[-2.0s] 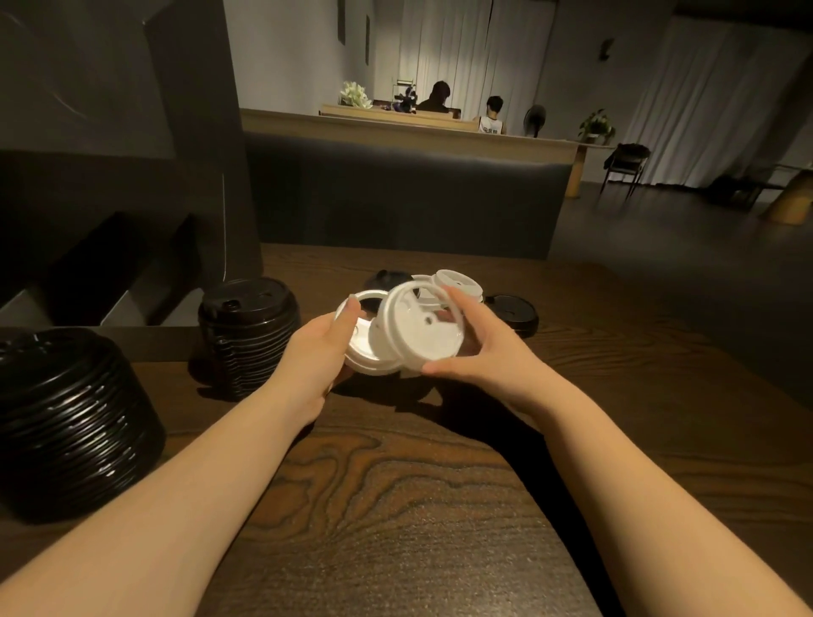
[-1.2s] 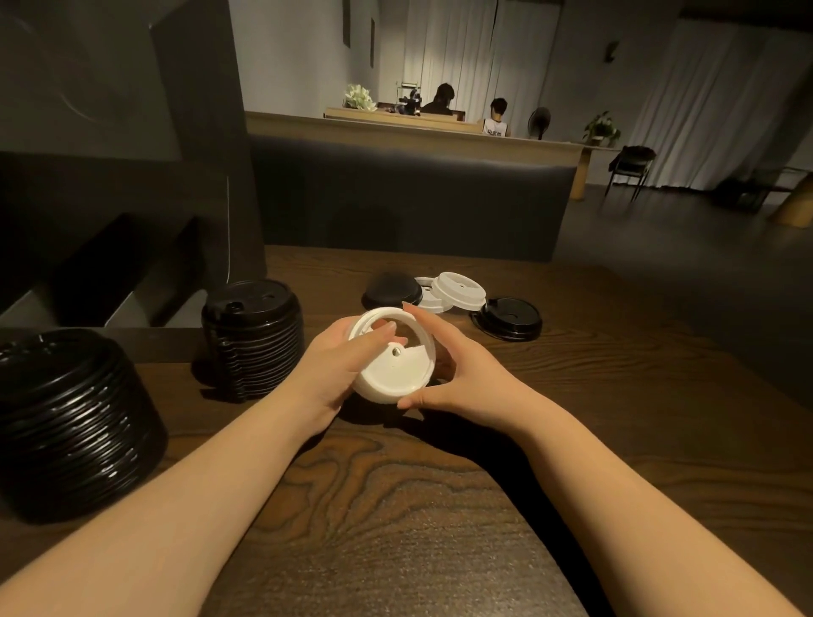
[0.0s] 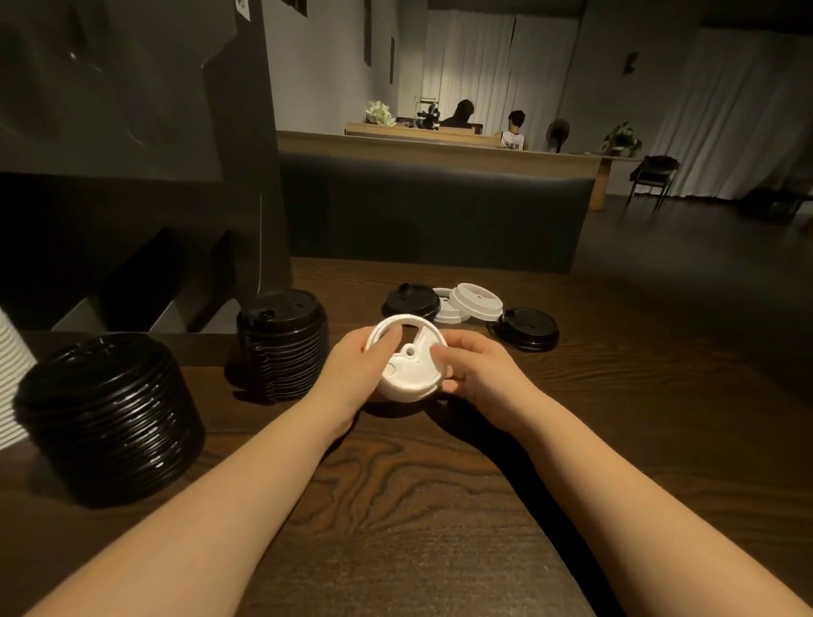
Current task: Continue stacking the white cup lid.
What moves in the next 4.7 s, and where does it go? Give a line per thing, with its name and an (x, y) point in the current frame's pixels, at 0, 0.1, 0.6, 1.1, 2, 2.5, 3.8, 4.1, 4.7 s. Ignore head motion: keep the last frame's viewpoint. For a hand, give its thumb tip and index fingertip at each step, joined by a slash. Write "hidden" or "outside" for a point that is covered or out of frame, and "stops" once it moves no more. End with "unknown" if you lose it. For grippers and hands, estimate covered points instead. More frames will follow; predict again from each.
white cup lid: (406, 357) (427, 358) (283, 281) outside outside outside hidden hidden hidden
white cup lid: (446, 307) (446, 307) (446, 307) (446, 307) (446, 307) (446, 307) (446, 307) (446, 307) (434, 320)
left hand: (397, 321)/(405, 328) (411, 312)/(413, 324) (250, 226)/(259, 243) outside outside outside (457, 318)/(447, 320) (448, 315)/(426, 311) (424, 297)/(419, 301)
right hand: (430, 351)/(417, 340) (431, 328)/(416, 317) (298, 269)/(294, 234) outside outside outside (487, 308)/(476, 333) (478, 285)/(473, 307) (438, 315)/(433, 323)

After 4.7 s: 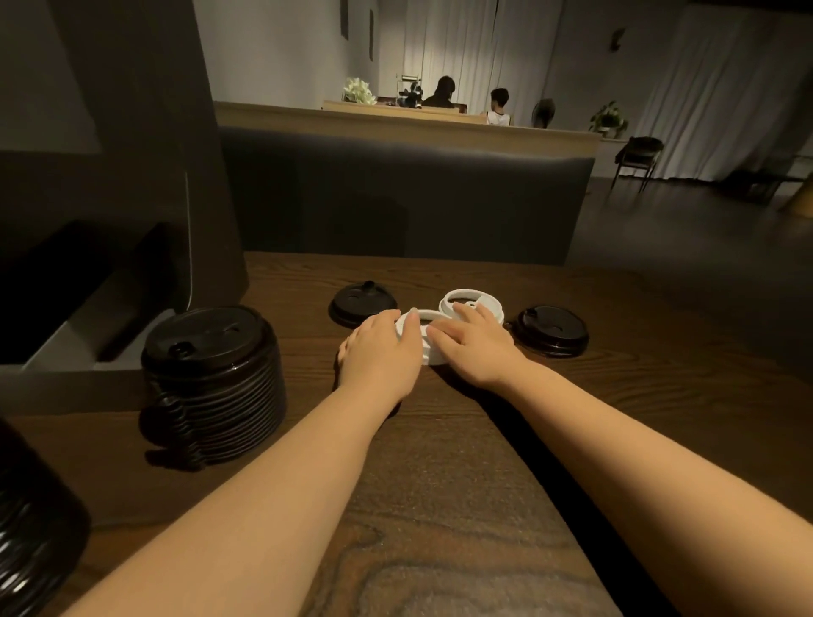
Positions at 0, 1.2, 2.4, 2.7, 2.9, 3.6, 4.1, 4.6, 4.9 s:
white cup lid: (424, 335) (447, 428) (445, 417) hidden hidden hidden hidden hidden hidden
white cup lid: (471, 307) (507, 387) (476, 398) (458, 392) (455, 396) (465, 415) (468, 378) (344, 369) outside
left hand: (411, 309)/(404, 310) (464, 400)/(445, 368) (471, 349)/(447, 338) (451, 369)/(442, 328) (447, 381)/(451, 334) (446, 411)/(477, 352) (445, 376)/(451, 363) (321, 287)/(338, 307) outside
right hand: (428, 328)/(423, 334) (485, 402)/(493, 343) (435, 410)/(481, 331) (474, 389)/(478, 327) (481, 383)/(473, 336) (489, 375)/(468, 351) (491, 373)/(492, 328) (378, 312)/(364, 279) (80, 276)/(108, 200)

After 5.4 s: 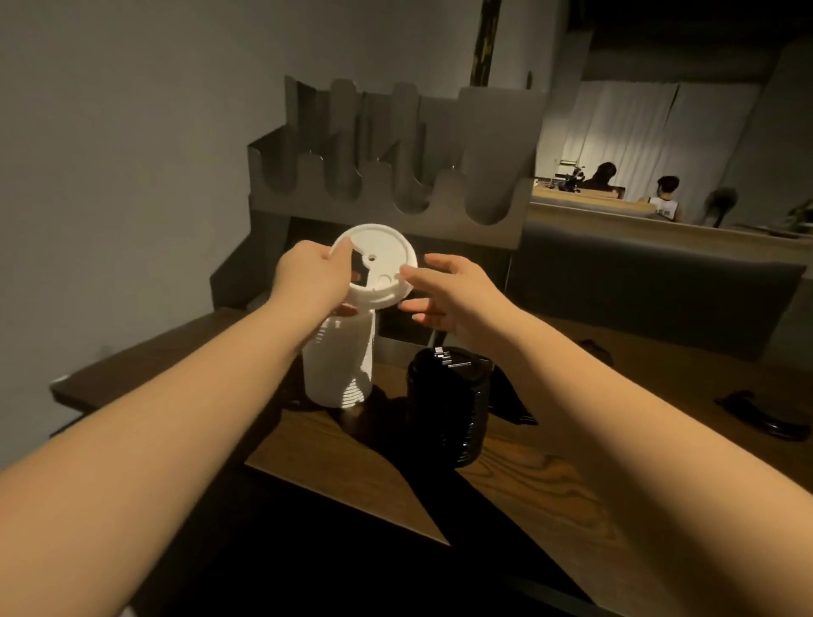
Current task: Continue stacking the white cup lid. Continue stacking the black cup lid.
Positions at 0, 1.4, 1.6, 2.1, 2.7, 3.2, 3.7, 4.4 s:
white cup lid: (375, 265) (350, 291) (350, 291) hidden hidden hidden hidden hidden
black cup lid: (594, 351) (594, 351) (594, 351) (594, 351) (594, 351) (636, 411) (626, 423) (663, 417)
black cup lid: (766, 415) (766, 415) (766, 415) (766, 415) (766, 415) (702, 424) (764, 426) (757, 409)
left hand: (346, 235)/(353, 265) (339, 247)/(336, 248) (449, 242)/(441, 229) (652, 341)/(635, 338) (641, 381)/(607, 363) (665, 406)/(624, 374) (664, 418)/(597, 368) (674, 398)/(667, 376)
right hand: (396, 271)/(419, 259) (384, 255)/(376, 279) (456, 249)/(422, 265) (676, 339)/(620, 360) (723, 392)/(728, 386) (705, 429)/(720, 414) (756, 432)/outside (751, 408)/(795, 395)

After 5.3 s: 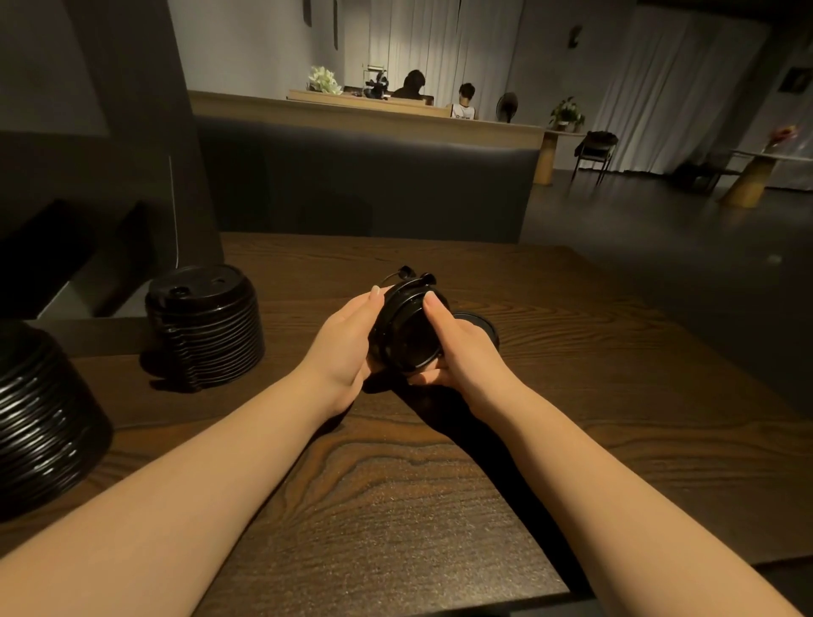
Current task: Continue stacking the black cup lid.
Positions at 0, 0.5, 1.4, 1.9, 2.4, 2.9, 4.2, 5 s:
black cup lid: (415, 327) (416, 328) (361, 308) (397, 302) hidden hidden hidden hidden
black cup lid: (479, 328) (479, 328) (457, 326) (426, 313) (426, 317) (396, 325) (149, 210) (188, 266)
left hand: (380, 290)/(404, 288) (420, 317)/(418, 296) (347, 290)/(346, 290) (397, 305)/(416, 311) (426, 336)/(430, 322) (391, 310)/(387, 298) (136, 188)/(130, 196) (186, 254)/(165, 286)
right hand: (420, 295)/(401, 313) (420, 297)/(408, 318) (437, 337)/(476, 284) (412, 320)/(441, 286) (414, 319)/(444, 303) (421, 317)/(416, 305) (216, 221)/(227, 204) (222, 260)/(219, 253)

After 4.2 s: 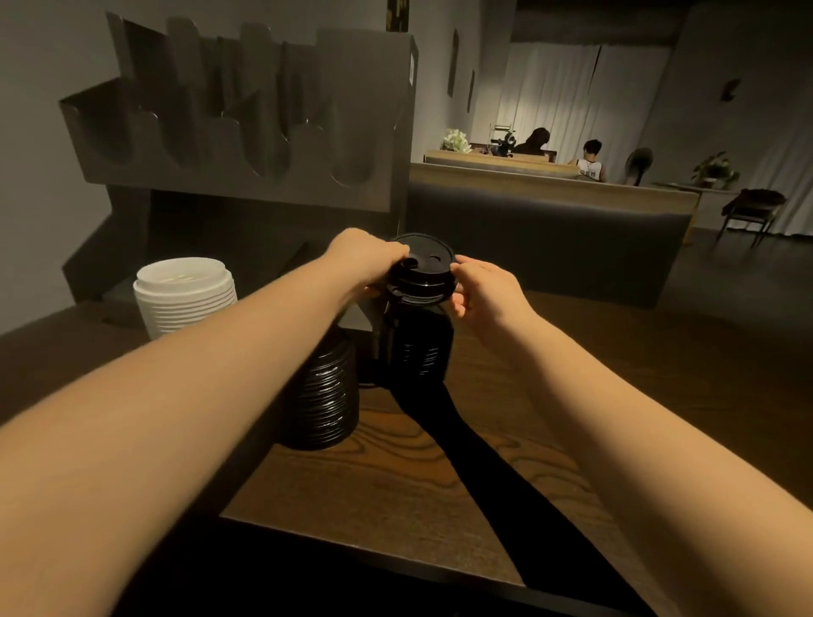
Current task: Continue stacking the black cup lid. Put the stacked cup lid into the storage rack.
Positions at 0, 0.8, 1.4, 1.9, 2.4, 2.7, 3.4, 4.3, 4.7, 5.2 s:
black cup lid: (420, 263) (426, 302) (432, 307) (429, 308) (429, 315) hidden hidden hidden hidden hidden
stack of black cup lids: (418, 343) (418, 343) (418, 343) (418, 343) (427, 359) (444, 370) (459, 372) (459, 380) stops
left hand: (408, 247)/(391, 250) (413, 291)/(390, 312) (422, 300)/(380, 315) (409, 299)/(388, 315) (409, 305)/(391, 318) (446, 290)/(426, 301) (457, 319)/(441, 334) (446, 335)/(439, 340) (453, 320)/(419, 368) (457, 326)/(421, 384)
right hand: (450, 273)/(450, 260) (443, 299)/(438, 293) (448, 305)/(442, 298) (447, 305)/(434, 300) (450, 309)/(436, 305) (459, 306)/(456, 306) (488, 328)/(474, 325) (474, 327)/(463, 325) (464, 323)/(456, 335) (463, 327)/(468, 378)

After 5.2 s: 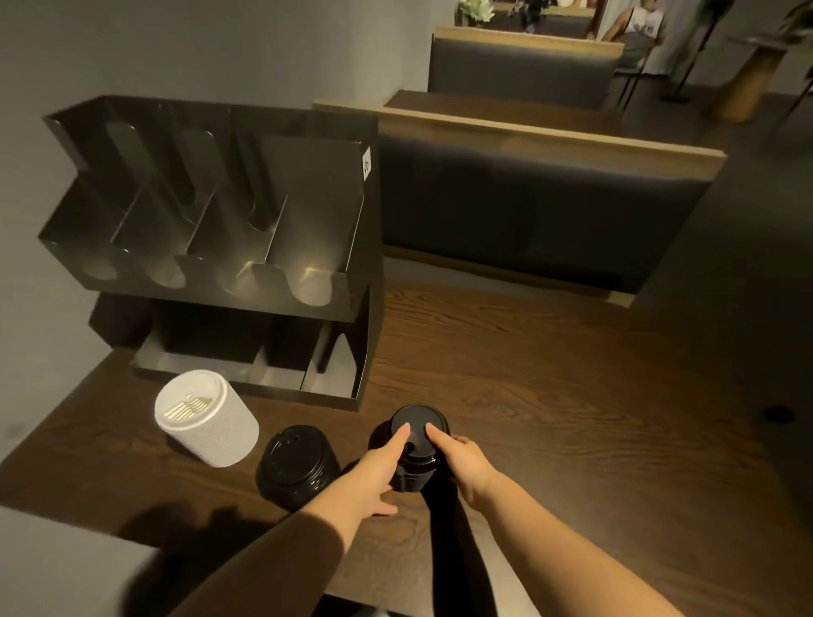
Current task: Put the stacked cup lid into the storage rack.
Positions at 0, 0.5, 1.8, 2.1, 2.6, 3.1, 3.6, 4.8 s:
stack of black cup lids: (417, 447) (408, 417) (408, 425) (410, 432) (406, 442) (400, 406) (391, 323) (318, 215)
left hand: (413, 422)/(389, 450) (402, 385)/(376, 403) (398, 391)/(377, 424) (396, 403)/(375, 432) (412, 409)/(397, 436) (399, 372)/(407, 398) (375, 268)/(371, 294) (299, 176)/(299, 200)
right hand: (418, 422)/(428, 439) (412, 404)/(407, 418) (405, 400)/(417, 401) (407, 410)/(425, 412) (394, 424)/(411, 431) (392, 381)/(393, 388) (384, 278)/(375, 291) (322, 179)/(334, 164)

